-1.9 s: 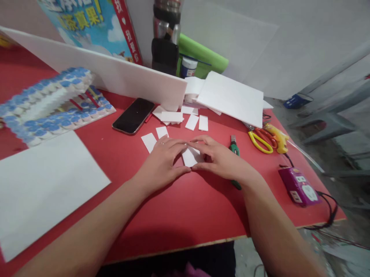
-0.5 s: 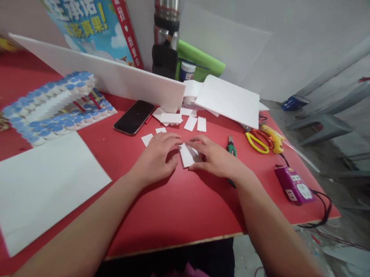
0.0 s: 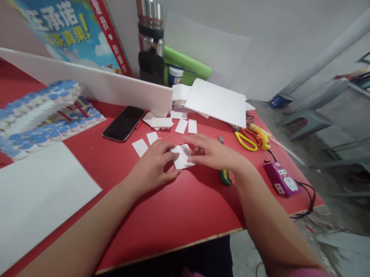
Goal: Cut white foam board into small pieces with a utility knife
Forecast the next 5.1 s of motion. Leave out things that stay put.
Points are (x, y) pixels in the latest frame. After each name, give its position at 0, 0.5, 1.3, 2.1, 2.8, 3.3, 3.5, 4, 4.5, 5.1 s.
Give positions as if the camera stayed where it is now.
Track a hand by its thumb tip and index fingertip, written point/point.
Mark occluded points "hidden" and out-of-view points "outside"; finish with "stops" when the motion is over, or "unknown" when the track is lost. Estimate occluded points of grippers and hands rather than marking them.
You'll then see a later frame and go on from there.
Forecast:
small white foam rectangle: (179, 158) (179, 156) (178, 157) (178, 157) (179, 155) (174, 163) (168, 156) (173, 154) (167, 160) (166, 154)
white foam piece, square then trimmed: (185, 155) (186, 156) (186, 156) (186, 156) (185, 156) (181, 165) (186, 152) (186, 152) (180, 155) (180, 155)
small white foam rectangle: (193, 126) (193, 126) (187, 152) (187, 154) (197, 153) (188, 153) (197, 153) (195, 143) (190, 144) (196, 138)
left hand: (178, 166)/(179, 163) (178, 165)/(179, 159) (177, 164)/(180, 160) (177, 165)/(179, 159) (171, 164)/(179, 157) (172, 172)/(174, 166) (173, 166)/(169, 159) (176, 163)/(177, 145) (178, 163)/(178, 146) (177, 157)/(175, 140)
right hand: (188, 157)/(180, 140) (194, 132)/(198, 127) (188, 162)/(190, 159) (190, 160)/(185, 155) (197, 155)/(200, 158) (192, 159)/(199, 162) (199, 159)/(205, 163) (197, 146)/(201, 152) (192, 148)/(195, 153) unknown

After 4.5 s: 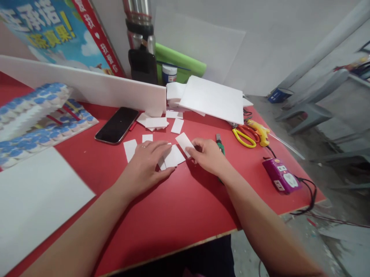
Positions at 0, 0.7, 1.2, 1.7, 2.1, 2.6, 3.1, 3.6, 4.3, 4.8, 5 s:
small white foam rectangle: (162, 162) (161, 156) (163, 161) (153, 140) (154, 139) (168, 151) (179, 161) stops
white foam piece, square then trimmed: (175, 156) (172, 158) (172, 158) (172, 158) (174, 161) (187, 161) (188, 158) (185, 160) stops
small white foam rectangle: (185, 145) (192, 138) stops
left hand: (174, 165)/(173, 147) (172, 159)/(170, 141) (175, 162)/(170, 144) (161, 149)/(148, 127) (162, 150)/(151, 131) (175, 163)/(165, 140) (185, 176)/(178, 152) (184, 175)/(180, 157) (172, 161)/(178, 155) (167, 157)/(171, 141) (169, 157)/(174, 145)

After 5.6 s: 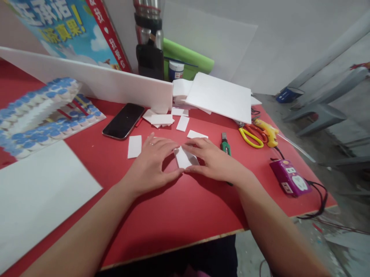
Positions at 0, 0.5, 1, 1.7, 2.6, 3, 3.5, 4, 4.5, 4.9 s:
green utility knife: (225, 148) (225, 148) (229, 154) (195, 148) (183, 148) (190, 157) (203, 176) (223, 152) (229, 158) (229, 158)
small white foam rectangle: (182, 158) (182, 158) (178, 151) (177, 150) (174, 150) (176, 150) (177, 150) (176, 148) (169, 141) (154, 128)
white foam piece, square then trimmed: (190, 158) (191, 158) (185, 148) (184, 148) (179, 152) (180, 148) (182, 149) (183, 148) (173, 143) (180, 136)
left hand: (182, 167)/(182, 150) (182, 168)/(179, 159) (178, 161)/(175, 151) (180, 159)/(176, 154) (180, 158)/(175, 156) (182, 160)/(175, 157) (181, 157)/(176, 154) (179, 159)/(174, 136) (174, 156)/(167, 128) (159, 136)/(146, 119)
right hand: (184, 169)/(179, 149) (187, 166)/(183, 146) (226, 158)/(231, 156) (199, 158)/(192, 138) (191, 159)/(184, 145) (200, 166)/(191, 154) (216, 190)/(202, 165) (227, 161)/(229, 145) (171, 136)/(170, 141) (181, 138)/(182, 136)

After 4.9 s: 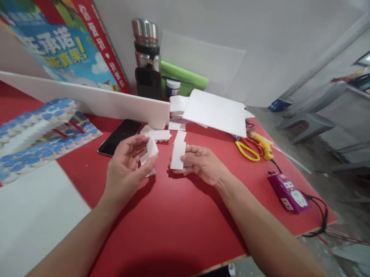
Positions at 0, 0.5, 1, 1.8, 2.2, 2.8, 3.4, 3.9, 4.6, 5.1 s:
small white foam rectangle: (151, 148) (154, 152) (134, 144) (147, 147) (147, 147) (172, 162) (173, 169) (173, 167) (173, 158) (168, 159)
white foam piece, square then trimmed: (178, 155) (177, 157) (198, 141) (177, 165) (175, 168) (179, 161) (177, 171) (178, 167) (175, 158) (170, 160)
left hand: (157, 156)/(144, 139) (162, 162)/(148, 138) (142, 147)/(129, 135) (158, 154)/(142, 139) (157, 154)/(143, 140) (177, 178)/(173, 148) (179, 182)/(177, 158) (178, 180)/(179, 158) (177, 177)/(177, 146) (169, 162)/(167, 160)
right hand: (179, 158)/(180, 154) (176, 160)/(179, 154) (201, 140)/(202, 136) (179, 164)/(186, 163) (181, 168)/(187, 168) (183, 165)/(185, 168) (173, 165)/(179, 175) (177, 160)/(173, 171) (170, 168)/(171, 169) (176, 161)/(173, 159)

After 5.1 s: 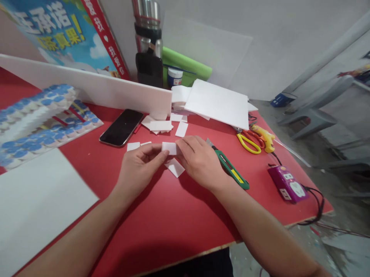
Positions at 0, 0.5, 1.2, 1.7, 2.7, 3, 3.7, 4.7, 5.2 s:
small white foam rectangle: (169, 148) (172, 146) (172, 145) (167, 149) (168, 146) (167, 147) (163, 153) (171, 172) (172, 163)
white foam piece, square then trimmed: (172, 149) (173, 147) (173, 147) (168, 151) (169, 148) (168, 147) (161, 156) (171, 173) (177, 163)
left hand: (172, 151)/(169, 149) (167, 147)/(164, 142) (161, 144)/(165, 138) (165, 148)/(162, 137) (162, 144)/(160, 130) (164, 149)/(166, 132) (165, 152)/(168, 143) (173, 169)/(180, 162) (180, 162)/(185, 158)
right hand: (178, 150)/(174, 149) (176, 157)/(176, 134) (174, 154)/(172, 148) (169, 159)/(169, 155) (176, 151)/(179, 158) (179, 153)/(180, 159) (174, 158)/(177, 168) (168, 200)/(161, 160) (175, 173)/(168, 151)

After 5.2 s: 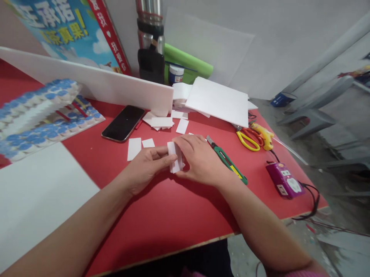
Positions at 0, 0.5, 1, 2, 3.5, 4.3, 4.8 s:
small white foam rectangle: (173, 157) (172, 145) hidden hidden (167, 142) (165, 143) (169, 146)
white foam piece, square then trimmed: (178, 157) (182, 150) (186, 144) (197, 146) (208, 147) stops
small white foam rectangle: (134, 148) (134, 148) (134, 148) (134, 148) (170, 144) (178, 140) (175, 144)
left hand: (181, 156)/(185, 153) (174, 154)/(179, 149) (121, 129)/(128, 116) (151, 143)/(147, 130) (166, 148)/(164, 132) (166, 140)/(169, 133) (173, 148)/(176, 140)
right hand: (176, 167)/(169, 146) (176, 144)/(182, 142) (195, 142)/(198, 144) (204, 137)/(196, 138) (170, 151)/(168, 146) (177, 144)/(177, 138) (171, 150)/(175, 145)

